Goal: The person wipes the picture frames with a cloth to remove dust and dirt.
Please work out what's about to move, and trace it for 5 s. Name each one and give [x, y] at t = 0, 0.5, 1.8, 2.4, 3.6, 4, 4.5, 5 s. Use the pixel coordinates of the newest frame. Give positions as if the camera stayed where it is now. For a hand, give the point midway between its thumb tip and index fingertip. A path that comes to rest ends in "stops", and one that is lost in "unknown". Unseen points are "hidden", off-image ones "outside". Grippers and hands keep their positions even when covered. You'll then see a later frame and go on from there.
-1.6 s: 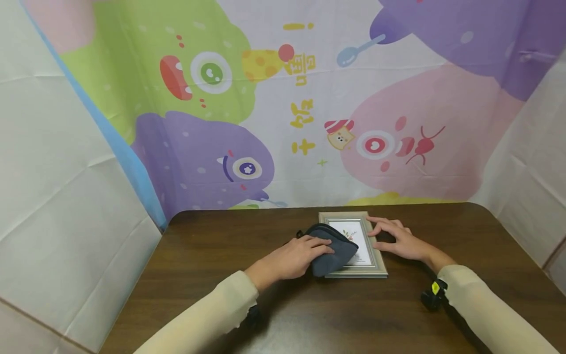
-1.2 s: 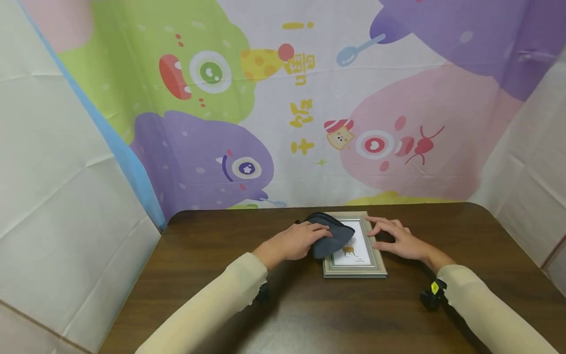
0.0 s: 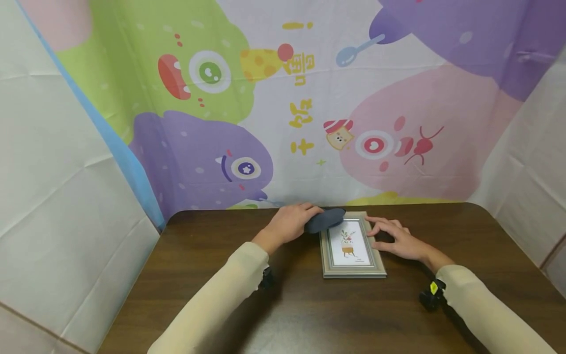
dark gray cleaning cloth: [323, 219] [309, 214] [311, 221] [312, 222] [314, 241] [316, 250] [317, 263] [318, 265]
left hand: [310, 214] [297, 209] [304, 224] [304, 226] [305, 244] [305, 255] [304, 268] [304, 270]

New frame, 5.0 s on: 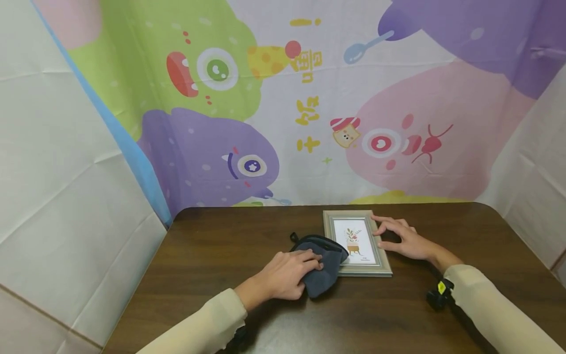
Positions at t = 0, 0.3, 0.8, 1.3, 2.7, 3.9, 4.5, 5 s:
dark gray cleaning cloth: [323, 264] [322, 262] [321, 254] [321, 246] [320, 230] [319, 228] [319, 234] [320, 245]
left hand: [309, 268] [309, 265] [309, 257] [309, 249] [310, 232] [310, 231] [311, 239] [311, 251]

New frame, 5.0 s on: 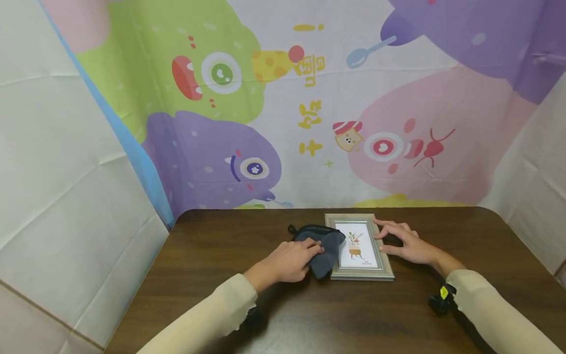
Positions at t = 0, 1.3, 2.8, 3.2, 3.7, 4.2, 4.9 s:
dark gray cleaning cloth: [322, 248] [323, 263] [322, 242] [321, 236] [320, 229] [320, 228] [326, 230]
left hand: [312, 253] [312, 267] [312, 246] [312, 240] [312, 233] [310, 231] [310, 227]

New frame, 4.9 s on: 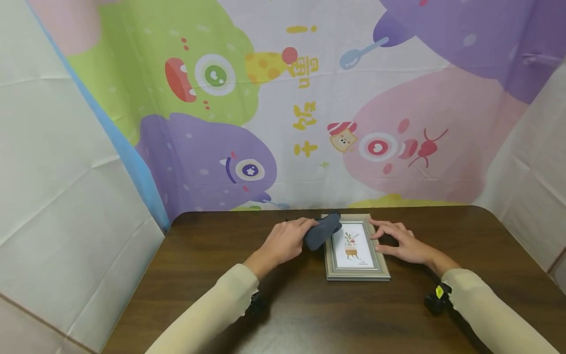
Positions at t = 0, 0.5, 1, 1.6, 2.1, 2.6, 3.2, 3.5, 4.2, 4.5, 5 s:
dark gray cleaning cloth: [322, 231] [324, 244] [329, 267] [331, 271] [339, 276] [351, 278] [366, 279] [371, 279] [371, 279] [365, 277] [351, 278]
left hand: [306, 227] [310, 239] [316, 265] [318, 272] [327, 277] [341, 280] [357, 282] [362, 282] [358, 281] [353, 282] [341, 283]

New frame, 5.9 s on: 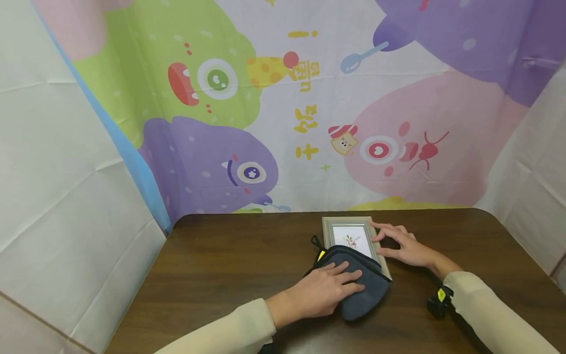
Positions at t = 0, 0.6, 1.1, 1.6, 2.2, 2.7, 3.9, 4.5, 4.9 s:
dark gray cleaning cloth: [356, 282] [370, 283] [371, 283] [373, 284] [353, 282] [349, 283] stops
left hand: [347, 287] [360, 288] unknown

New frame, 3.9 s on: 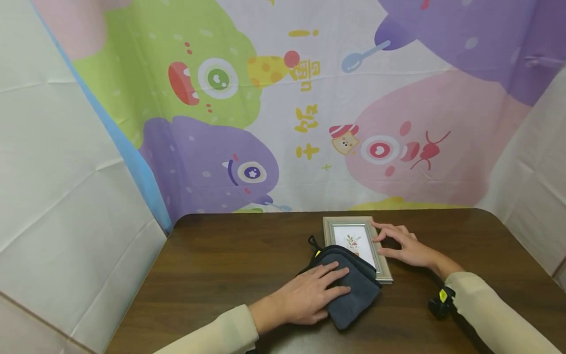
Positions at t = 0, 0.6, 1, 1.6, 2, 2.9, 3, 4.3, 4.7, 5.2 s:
dark gray cleaning cloth: [344, 285] [344, 286] [346, 285] [357, 286] [369, 286] [371, 287] [369, 287] [349, 286] [350, 285] [355, 285]
left hand: [335, 294] [337, 296] [339, 296] [351, 296] [361, 296] [362, 297] unknown

